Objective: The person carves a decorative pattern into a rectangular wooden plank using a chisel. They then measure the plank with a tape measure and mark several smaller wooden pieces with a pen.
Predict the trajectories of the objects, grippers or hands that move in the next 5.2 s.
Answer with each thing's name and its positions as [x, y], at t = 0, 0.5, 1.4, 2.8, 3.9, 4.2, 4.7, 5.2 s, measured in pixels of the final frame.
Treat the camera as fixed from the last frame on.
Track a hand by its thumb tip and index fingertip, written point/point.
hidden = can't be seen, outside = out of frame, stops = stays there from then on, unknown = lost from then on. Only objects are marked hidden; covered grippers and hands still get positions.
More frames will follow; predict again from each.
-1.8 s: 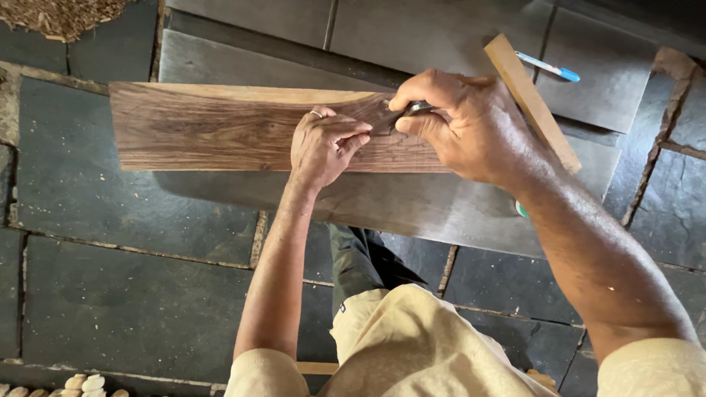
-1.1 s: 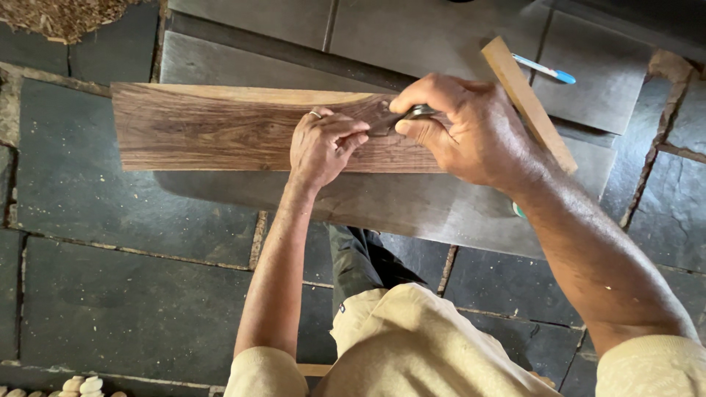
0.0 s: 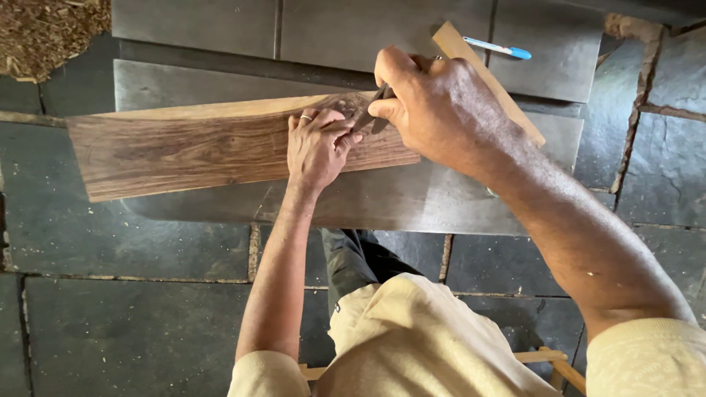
metal dividers (two-legged compass): [381, 103] [395, 103] [427, 117] [427, 120] [450, 133] [442, 123] [427, 108] [449, 128]
left hand: [361, 137]/[352, 127] [362, 135]/[354, 126] [342, 129]/[350, 117] [355, 132]/[369, 132] [349, 135]/[365, 126] [348, 136]/[363, 130] [349, 133]/[363, 130] [314, 122]/[329, 110]
right hand: [371, 108]/[397, 85] [393, 103]/[415, 81] [439, 111]/[463, 93] [422, 130]/[441, 108] [436, 159]/[479, 137] [409, 124]/[462, 111] [417, 108]/[464, 76] [479, 145]/[478, 128]

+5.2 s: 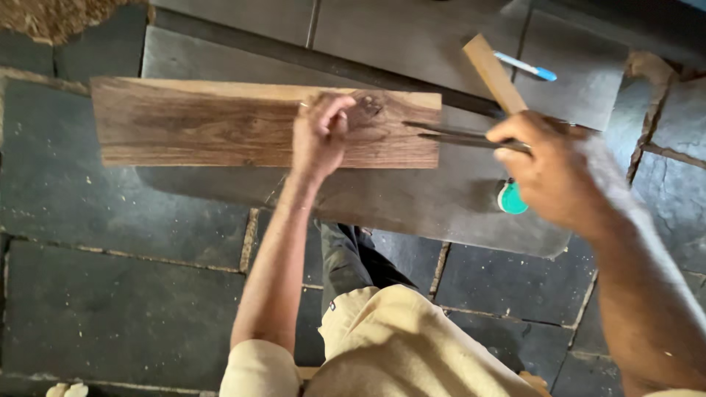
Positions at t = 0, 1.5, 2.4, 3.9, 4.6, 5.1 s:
metal dividers (two-legged compass): [474, 137] [406, 113] [397, 112] [400, 102] [439, 134] [410, 128]
left hand: [336, 116]/[353, 106] [345, 128]/[359, 113] [354, 132]/[355, 124] [354, 134]/[354, 126] [346, 122]/[354, 107] [350, 128]/[358, 120]
right hand: [503, 157]/[504, 139] [416, 119]/[418, 82] [408, 124]/[402, 100] [412, 112]/[399, 97] [447, 152]/[472, 140] [441, 141]/[436, 125]

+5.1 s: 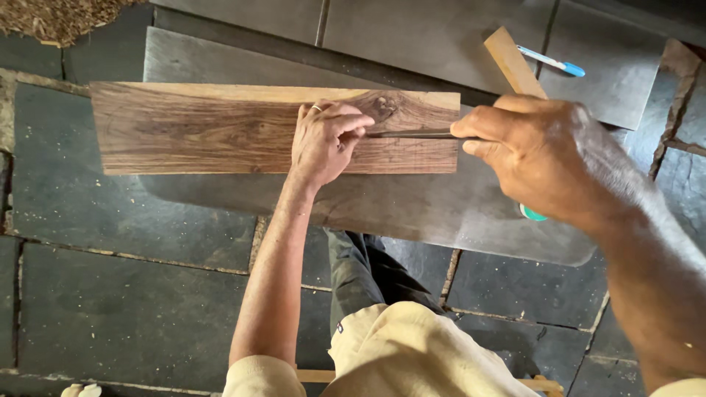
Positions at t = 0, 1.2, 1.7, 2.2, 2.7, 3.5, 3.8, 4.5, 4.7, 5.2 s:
metal dividers (two-legged compass): [430, 135] [421, 125] [426, 124] [417, 125] [417, 125] [425, 139] [429, 141] [417, 142] [424, 139] [409, 145]
left hand: [361, 132]/[370, 124] [368, 137]/[368, 129] [369, 138]/[369, 127] [370, 142]/[372, 128] [373, 142]/[372, 132] [371, 153]/[369, 143] [370, 147]/[368, 140] [436, 168]/[422, 129] [435, 164]/[432, 101] [430, 163]/[415, 117]
right hand: [465, 149]/[459, 131] [431, 135]/[436, 110] [438, 126]/[445, 105] [431, 128]/[434, 108] [433, 126]/[432, 108] [442, 161]/[457, 147] [448, 167]/[466, 147] [436, 165]/[445, 141] [414, 189]/[405, 122] [360, 118]/[372, 90]

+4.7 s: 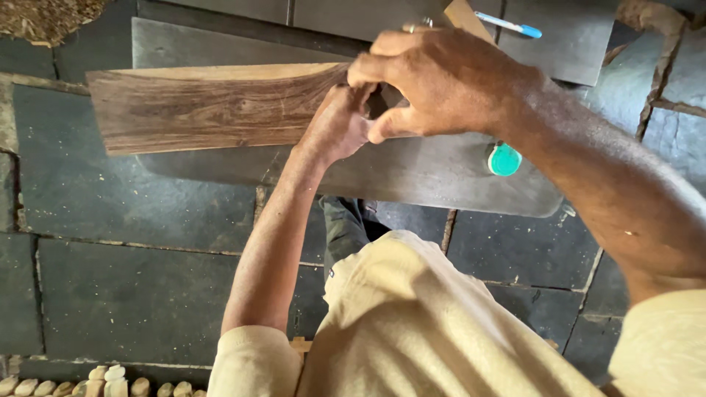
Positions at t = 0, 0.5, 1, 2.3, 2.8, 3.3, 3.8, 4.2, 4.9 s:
metal dividers (two-legged compass): [379, 101] [370, 109] [361, 115] [386, 93] [411, 145] [354, 114] [402, 128] [403, 136] [412, 116]
left hand: [397, 126]/[391, 69] [393, 125]/[379, 85] [386, 130]/[367, 115] [384, 84]/[382, 88] [407, 127]/[425, 135] [327, 110]/[368, 49] [294, 154]/[292, 84] stops
right hand: [365, 141]/[351, 83] [320, 85]/[328, 60] [378, 130]/[381, 108] [397, 68]/[421, 63] [401, 148]/[442, 147] [368, 128]/[375, 126] [412, 146]/[441, 128] [415, 157]/[435, 151] [436, 125]/[438, 109]

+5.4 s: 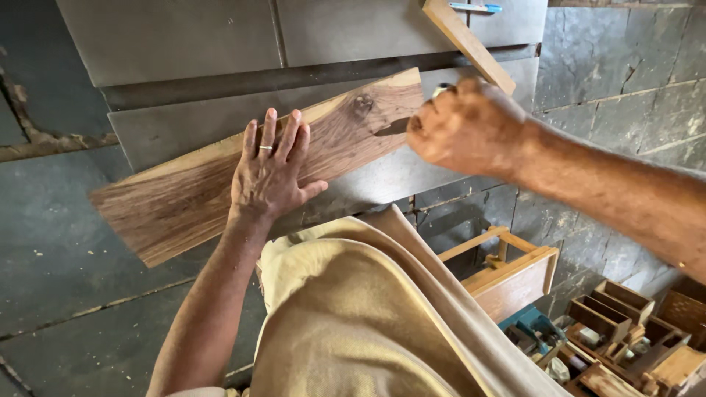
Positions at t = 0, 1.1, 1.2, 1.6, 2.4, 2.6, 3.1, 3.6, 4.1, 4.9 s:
metal dividers (two-legged compass): [399, 127] [402, 150] [404, 150] [413, 149] [429, 148] [417, 171] [421, 169] [472, 132] [495, 115] [470, 126]
left hand: [323, 190]/[304, 125] [406, 165]/[394, 141] [394, 155]/[383, 144] [376, 143]/[371, 137] [447, 138]/[425, 121] [467, 171]/[434, 152] [361, 110]/[363, 71] [344, 167]/[341, 162] [408, 158]/[408, 158] [378, 129]/[387, 122]
right hand: [419, 123]/[449, 124] [424, 143]/[430, 150] [413, 161]/[422, 157] [408, 136]/[413, 135] [444, 153]/[464, 147] [406, 193]/[431, 198] [418, 191]/[430, 179] [477, 133]/[487, 120] [490, 125]/[497, 107] [475, 132]/[483, 113]

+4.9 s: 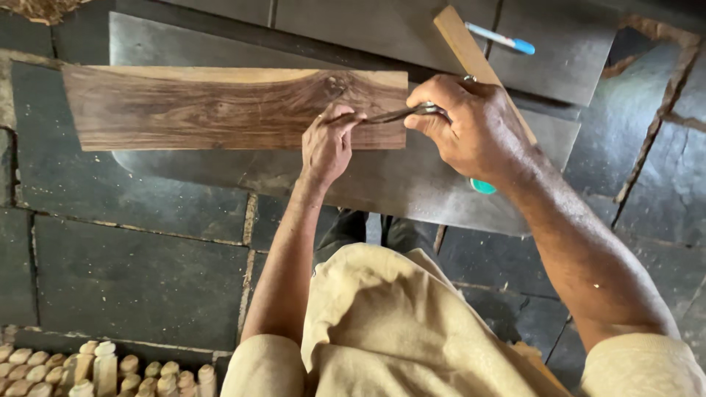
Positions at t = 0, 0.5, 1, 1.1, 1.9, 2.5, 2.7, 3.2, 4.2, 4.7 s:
left hand: [350, 123]/[362, 118] [350, 124]/[361, 121] [364, 125]/[364, 114] [371, 129]/[371, 119] [387, 125]/[381, 121] [367, 120]/[373, 111] [354, 110]/[373, 76] [369, 123]/[387, 111] [371, 126]/[368, 123] [361, 122]/[366, 115]
right hand: [407, 124]/[419, 102] [408, 123]/[419, 104] [398, 158]/[423, 135] [387, 161]/[419, 130] [389, 99]/[442, 75] [384, 124]/[426, 100] [403, 143]/[433, 119] [434, 125]/[424, 123] stops

